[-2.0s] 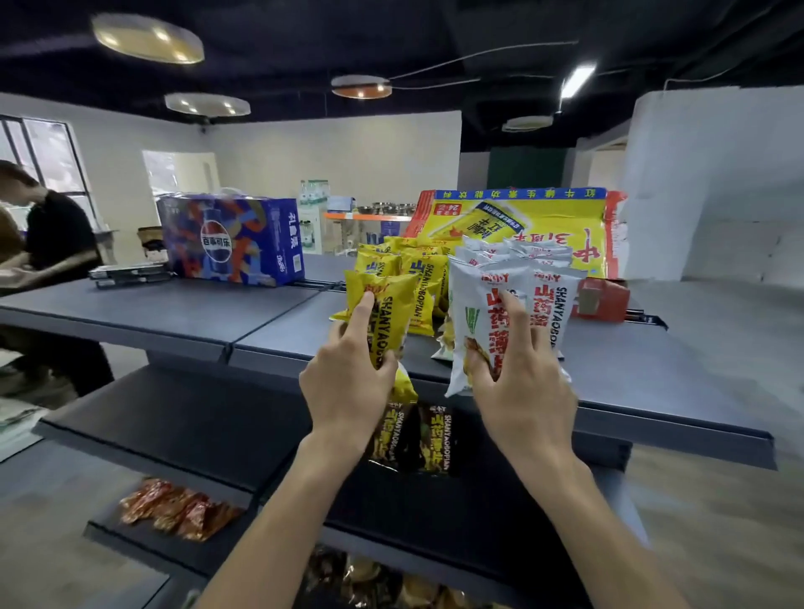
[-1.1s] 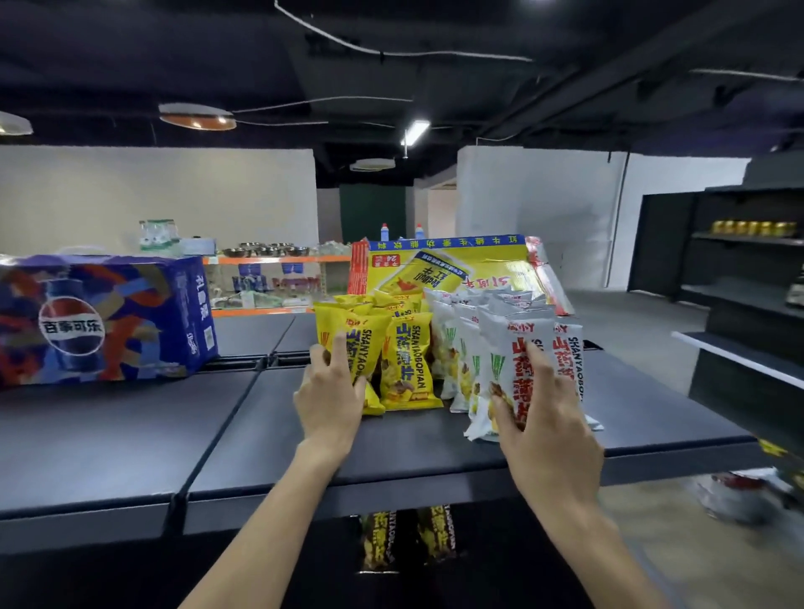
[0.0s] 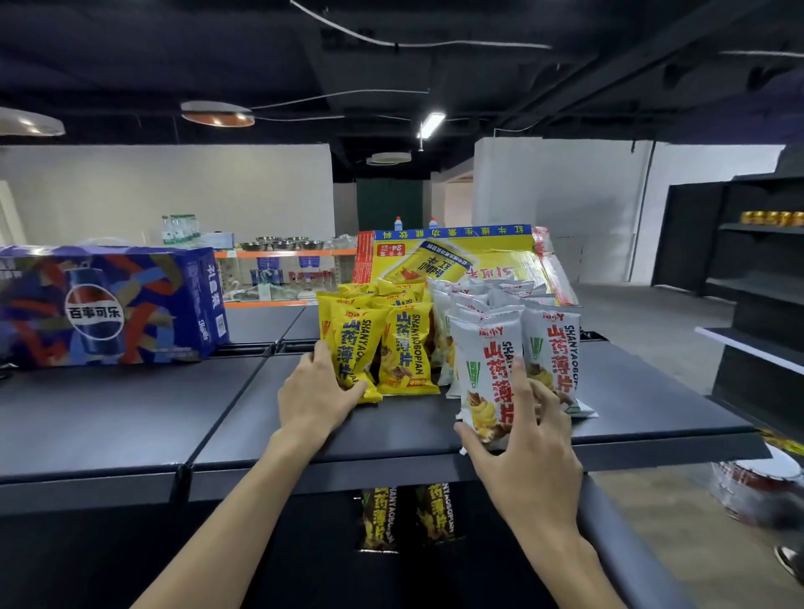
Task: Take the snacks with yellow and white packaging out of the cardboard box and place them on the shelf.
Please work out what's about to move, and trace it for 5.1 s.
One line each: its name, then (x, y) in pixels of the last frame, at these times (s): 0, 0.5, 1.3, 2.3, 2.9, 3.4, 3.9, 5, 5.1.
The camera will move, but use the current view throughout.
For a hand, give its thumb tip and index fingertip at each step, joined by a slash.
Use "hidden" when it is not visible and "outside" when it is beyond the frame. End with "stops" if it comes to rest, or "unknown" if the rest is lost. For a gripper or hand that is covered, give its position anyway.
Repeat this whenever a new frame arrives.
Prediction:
left hand: (366, 378)/(326, 356) (373, 366)/(324, 338) (333, 357)/(312, 317) (346, 353)/(340, 316) (361, 357)/(355, 322) (354, 356)/(348, 332) (341, 328)/(337, 307) (761, 422)/(750, 409) (732, 422)/(719, 409)
right hand: (459, 429)/(519, 362) (464, 422)/(528, 367) (346, 369)/(371, 323) (351, 355)/(408, 322) (403, 369)/(411, 316) (390, 371)/(410, 325) (382, 348)/(390, 320) outside outside/(803, 406)

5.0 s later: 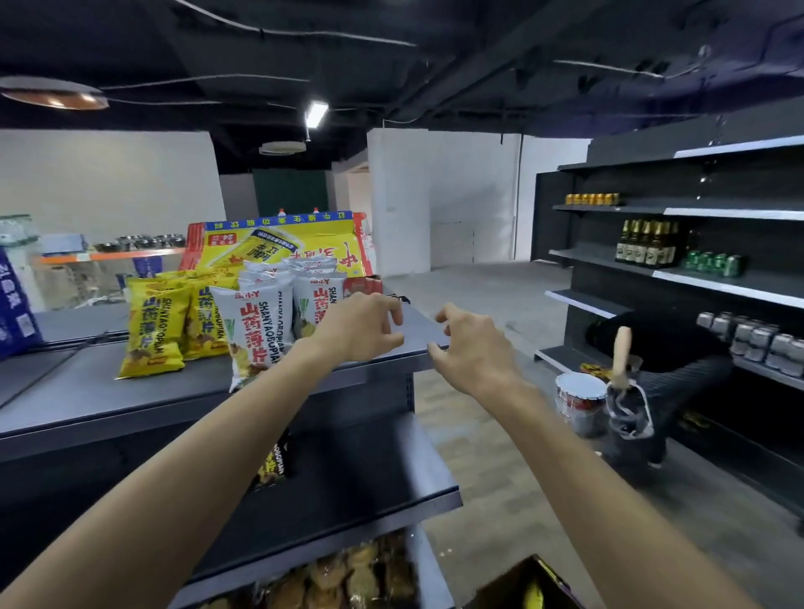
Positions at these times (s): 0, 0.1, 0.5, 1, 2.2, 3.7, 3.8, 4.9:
white snack bag: (254, 333) (254, 333) (265, 331) (257, 333) (385, 246) (365, 281) (365, 281) hidden
left hand: (399, 331)/(399, 325) (387, 334)/(385, 328) (259, 317)/(263, 293) (251, 335)/(249, 296) (386, 236)/(389, 209) (358, 245)/(357, 229) (374, 249)/(375, 235) (492, 606)/(482, 605)
right hand: (432, 339)/(438, 315) (420, 342)/(426, 318) (315, 357)/(321, 332) (246, 367)/(258, 328) (389, 281)/(397, 254) (390, 293)/(389, 277) (406, 294)/(402, 276) (531, 590)/(530, 574)

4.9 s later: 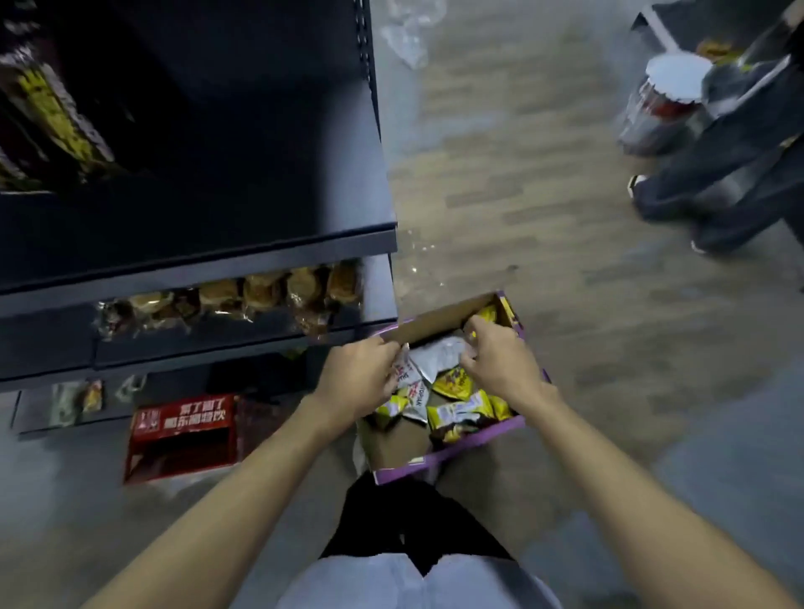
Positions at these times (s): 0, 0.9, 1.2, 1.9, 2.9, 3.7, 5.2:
yellow snack bag: (454, 382) (454, 382) (454, 382) (454, 382) (465, 369) (468, 359) (417, 377)
white snack bag: (438, 355) (438, 355) (449, 353) (431, 382) (492, 386) (485, 382) (452, 382)
left hand: (399, 368)/(392, 359) (438, 374)/(442, 346) (434, 364)/(438, 347) (419, 378)/(417, 362) (463, 367)/(462, 351) (474, 370)/(464, 336) (428, 380)/(411, 345)
right hand: (462, 353)/(469, 334) (458, 389)/(463, 371) (464, 392)/(466, 376) (443, 383)/(454, 362) (490, 402)/(507, 369) (483, 387)/(500, 369) (449, 384)/(462, 349)

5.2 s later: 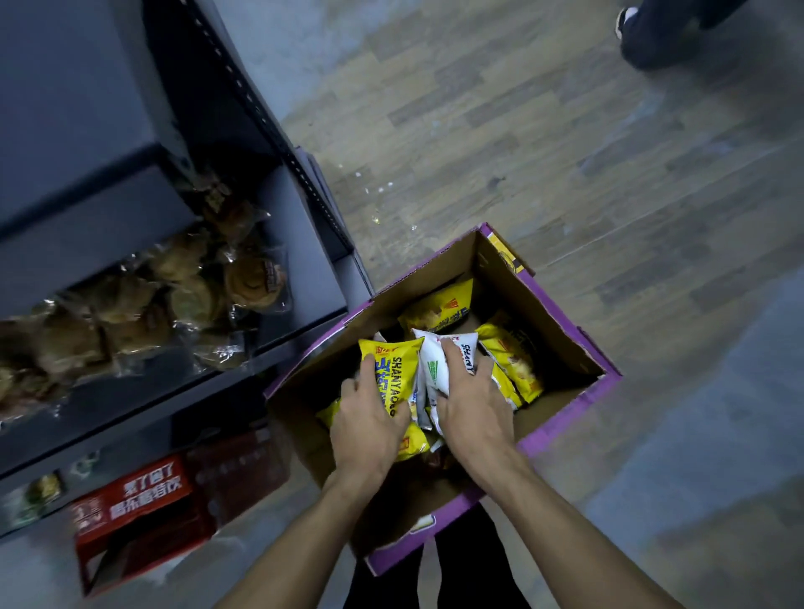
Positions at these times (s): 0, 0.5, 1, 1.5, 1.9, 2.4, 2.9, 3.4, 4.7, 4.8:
yellow snack bag: (394, 392) (295, 534) hidden hidden hidden hidden hidden hidden hidden hidden
white snack bag: (448, 374) (431, 411) (97, 587) hidden hidden hidden hidden hidden hidden hidden
left hand: (407, 400)/(369, 353) (348, 492)/(268, 413) unknown
right hand: (441, 395)/(447, 338) (418, 490)/(415, 386) unknown

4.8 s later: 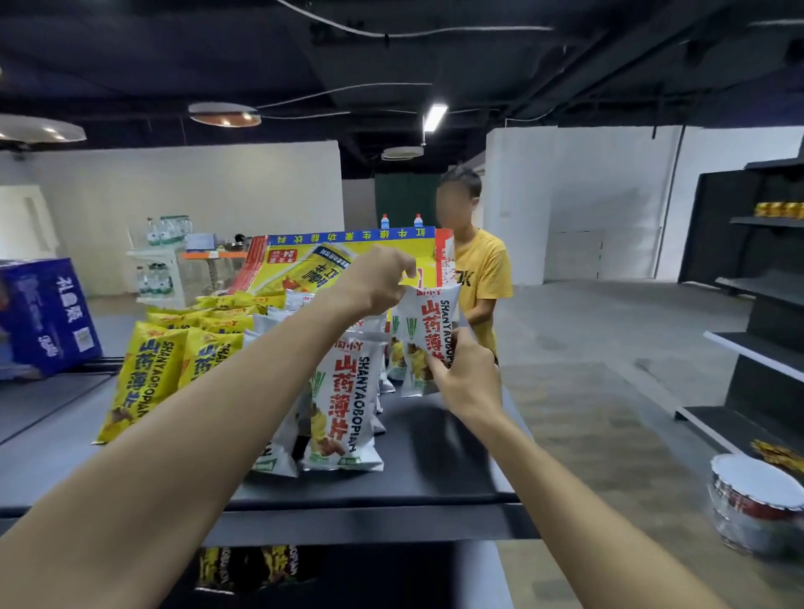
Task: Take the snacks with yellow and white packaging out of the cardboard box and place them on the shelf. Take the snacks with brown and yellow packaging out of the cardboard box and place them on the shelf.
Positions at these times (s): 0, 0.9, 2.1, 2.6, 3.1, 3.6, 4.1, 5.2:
left hand: (402, 283)/(410, 276) (382, 286)/(386, 275) outside/(385, 571) outside outside outside outside outside
right hand: (429, 353)/(445, 339) (407, 369)/(449, 349) outside outside outside outside outside outside

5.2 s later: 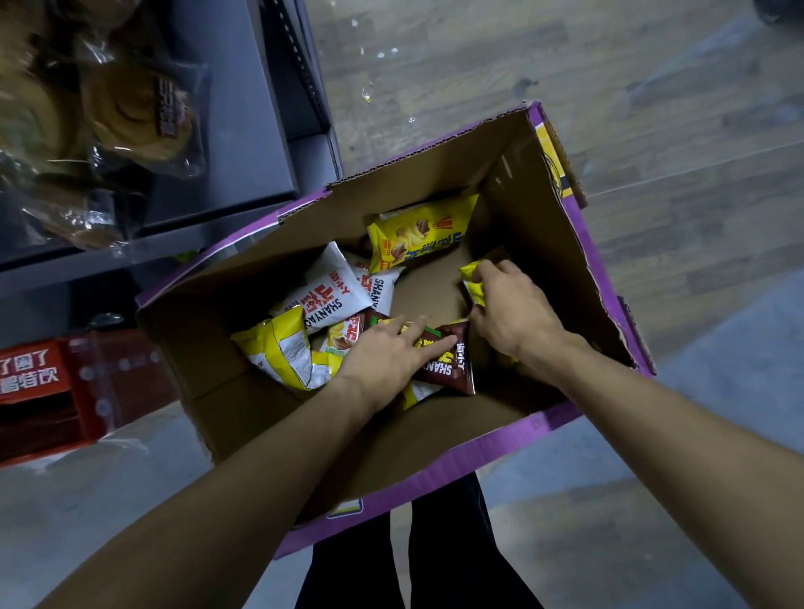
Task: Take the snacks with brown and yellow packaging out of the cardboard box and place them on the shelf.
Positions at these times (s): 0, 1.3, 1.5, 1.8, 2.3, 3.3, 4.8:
brown snack bag: (437, 355) (346, 308) (349, 305) (348, 304) (184, 411) hidden hidden
yellow snack bag: (421, 231) (476, 280) (466, 285) (464, 286) (405, 296) hidden hidden
left hand: (407, 350)/(459, 322) (359, 329)/(326, 268) (364, 329)/(323, 270) (363, 334)/(324, 271) (262, 448)/(123, 327) unknown
right hand: (474, 304)/(476, 276) (479, 307)/(474, 240) (459, 311)/(453, 247) (460, 317)/(460, 242) (411, 368)/(425, 196) unknown

